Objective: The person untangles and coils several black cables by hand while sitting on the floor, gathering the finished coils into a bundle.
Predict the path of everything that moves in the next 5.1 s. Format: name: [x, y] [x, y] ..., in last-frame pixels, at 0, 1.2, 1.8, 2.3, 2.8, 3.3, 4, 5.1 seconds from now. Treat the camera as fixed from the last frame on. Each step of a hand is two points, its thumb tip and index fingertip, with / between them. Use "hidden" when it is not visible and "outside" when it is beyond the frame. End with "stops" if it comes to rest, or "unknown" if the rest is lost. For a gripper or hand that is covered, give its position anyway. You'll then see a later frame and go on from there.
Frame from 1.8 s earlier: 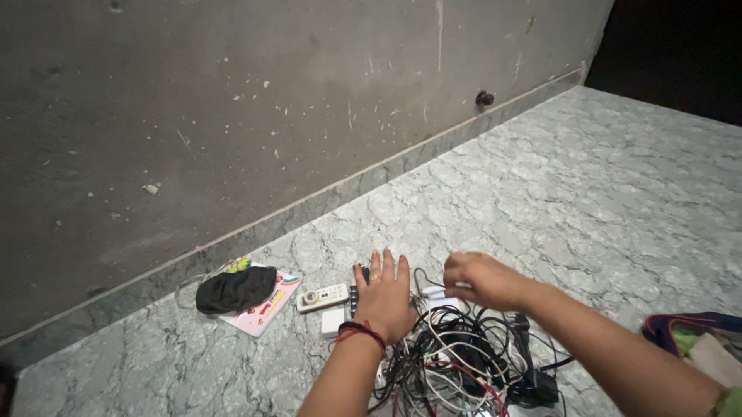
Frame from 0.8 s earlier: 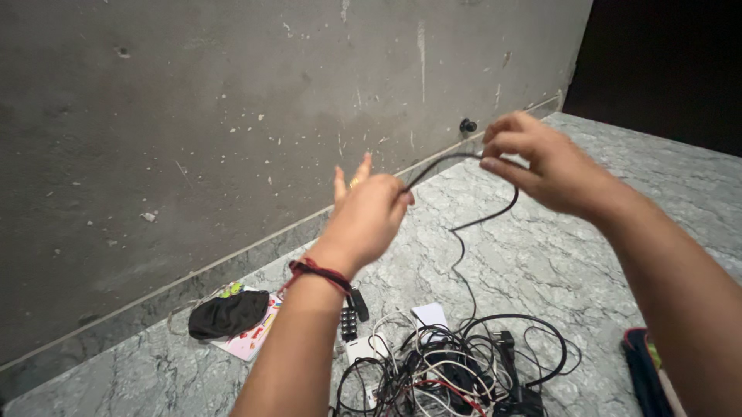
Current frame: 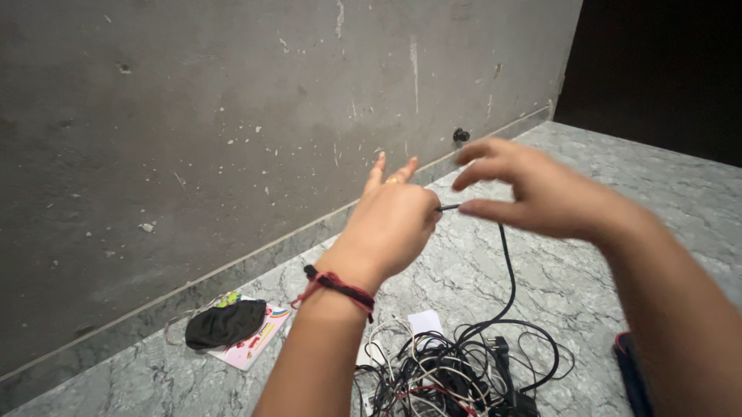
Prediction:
black USB cable: [507, 255] [471, 244] [457, 227] [452, 232] [422, 218] [421, 220] [437, 229] [436, 252]
left hand: [434, 216]/[431, 221] [408, 202]/[416, 215] [386, 188]/[404, 189] [392, 209]/[398, 213] [378, 211]/[385, 210] [417, 222]/[412, 224] [421, 209]/[414, 196] [410, 198]/[408, 199]
right hand: [464, 213]/[453, 193] [446, 200]/[442, 204] [456, 191]/[449, 199] [444, 201]/[445, 203] [435, 211]/[429, 221] [448, 198]/[437, 200] [434, 205]/[428, 203] [434, 212]/[431, 216]

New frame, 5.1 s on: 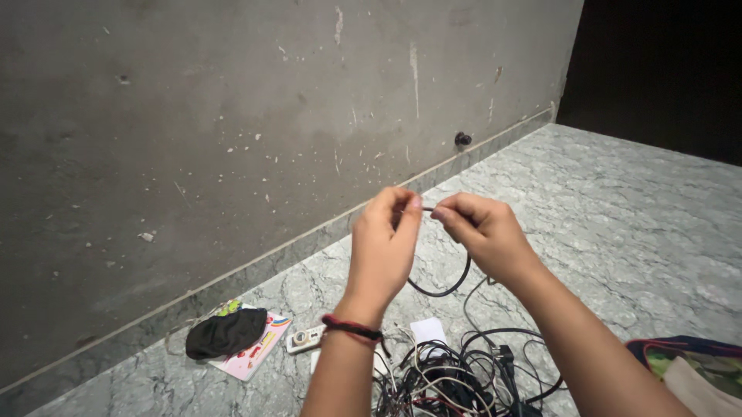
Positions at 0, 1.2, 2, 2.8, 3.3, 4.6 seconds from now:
black USB cable: [443, 257] [454, 267] [412, 221] [406, 225] [394, 246] [434, 260]
left hand: [415, 203]/[413, 203] [420, 228]/[418, 222] [449, 248]/[447, 251] [439, 219]/[438, 219] [409, 219]/[419, 226] [430, 245]/[425, 213]
right hand: [440, 215]/[437, 220] [434, 217]/[437, 229] [442, 197]/[437, 220] [450, 205]/[428, 215] [427, 235]/[418, 236] [437, 238]/[439, 232]

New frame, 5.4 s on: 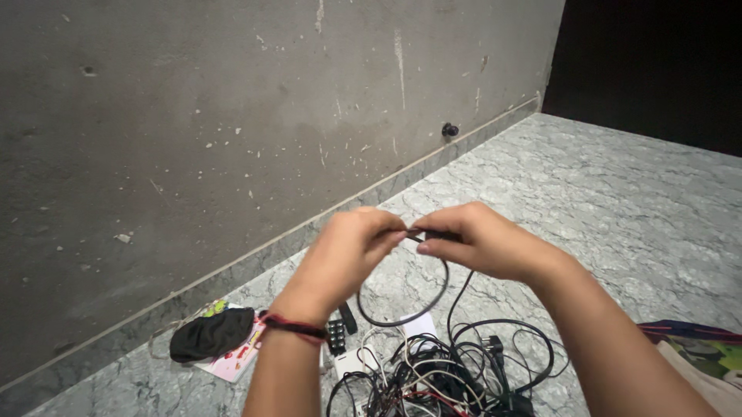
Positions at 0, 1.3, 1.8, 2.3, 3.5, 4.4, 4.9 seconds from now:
black USB cable: [412, 278] [414, 245] [413, 243] [411, 260] [407, 252] [421, 230] [429, 231]
left hand: [404, 236]/[401, 227] [402, 221]/[403, 218] [418, 236]/[397, 225] [396, 246]/[388, 246] [377, 203]/[392, 226] [404, 229]/[379, 214] [409, 222]/[412, 228]
right hand: [419, 253]/[412, 236] [431, 209]/[429, 206] [424, 209]/[427, 202] [413, 224]/[422, 219] [418, 224]/[415, 238] [444, 199]/[439, 217] [445, 198]/[440, 213]

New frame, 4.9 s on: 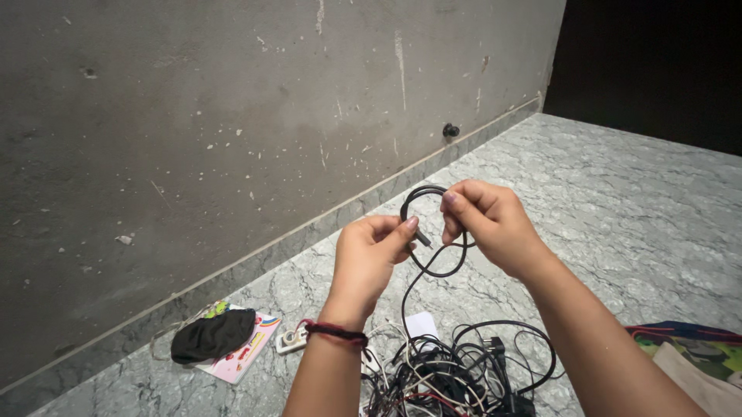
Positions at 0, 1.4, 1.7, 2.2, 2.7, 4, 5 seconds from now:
black USB cable: [434, 231] [430, 239] [423, 241] [432, 235] [435, 239] [390, 235] [410, 245]
left hand: [414, 221]/[416, 227] [406, 241]/[399, 238] [382, 246]/[392, 244] [407, 243]/[396, 241] [400, 250]/[417, 250] [343, 199]/[365, 211] [402, 202]/[404, 231]
right hand: [450, 198]/[445, 212] [439, 206]/[443, 206] [431, 205]/[435, 203] [444, 206]/[444, 205] [443, 199]/[436, 212] [417, 225]/[410, 243] [416, 218]/[416, 225]

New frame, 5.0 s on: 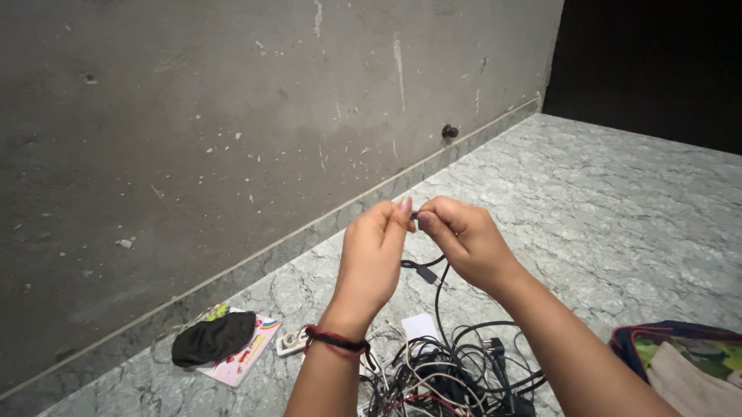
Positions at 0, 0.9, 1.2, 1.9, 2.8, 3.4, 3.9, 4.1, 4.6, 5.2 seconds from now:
black USB cable: [415, 246] [435, 259] [420, 251] [432, 263] [414, 231] [457, 308] [434, 268] [428, 259] [425, 253] [438, 270]
left hand: [407, 202]/[408, 231] [422, 206]/[411, 237] [399, 198]/[400, 230] [432, 220]/[415, 248] [362, 194]/[377, 222] [467, 224]/[435, 196] [431, 217]/[410, 209] [414, 209]/[399, 202] [402, 222]/[400, 217] [428, 233]/[424, 225]
right hand: [421, 218]/[421, 225] [423, 232]/[418, 238] [430, 223]/[429, 241] [433, 235]/[430, 252] [435, 224]/[422, 226] [428, 245]/[416, 236] [418, 236]/[417, 247] [423, 232]/[417, 239] [430, 226]/[436, 240] [435, 228]/[443, 245]

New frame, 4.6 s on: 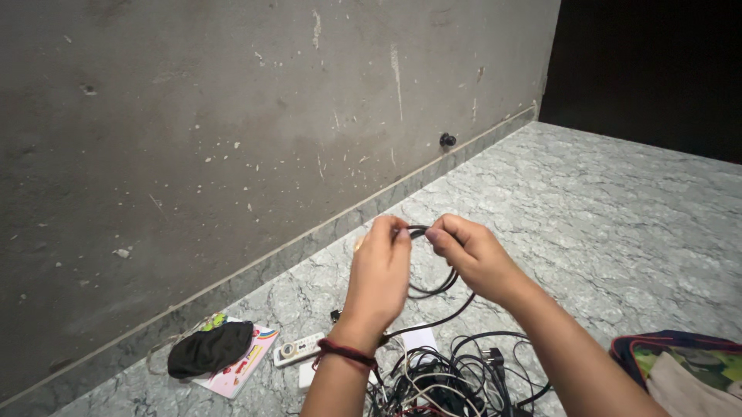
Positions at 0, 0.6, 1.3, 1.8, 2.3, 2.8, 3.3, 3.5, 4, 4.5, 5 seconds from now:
black USB cable: [425, 264] [438, 281] [425, 264] [414, 245] [426, 269] [421, 244] [427, 257] [425, 257] [419, 244] [406, 244] [398, 232]
left hand: [402, 234]/[400, 228] [427, 244]/[424, 236] [407, 230]/[410, 228] [383, 220]/[389, 217] [417, 234]/[416, 226] [388, 214]/[403, 224] [414, 223]/[420, 241] [410, 219]/[421, 246] [382, 210]/[396, 230] [368, 206]/[383, 226] [357, 202]/[377, 219]
right hand: [430, 237]/[437, 251] [435, 239]/[443, 256] [438, 218]/[437, 241] [433, 222]/[429, 233] [425, 240]/[431, 249] [447, 211]/[436, 227] [440, 222]/[435, 234] [443, 217]/[437, 232] [460, 212]/[439, 234] [444, 229]/[430, 241] [438, 241]/[421, 223]

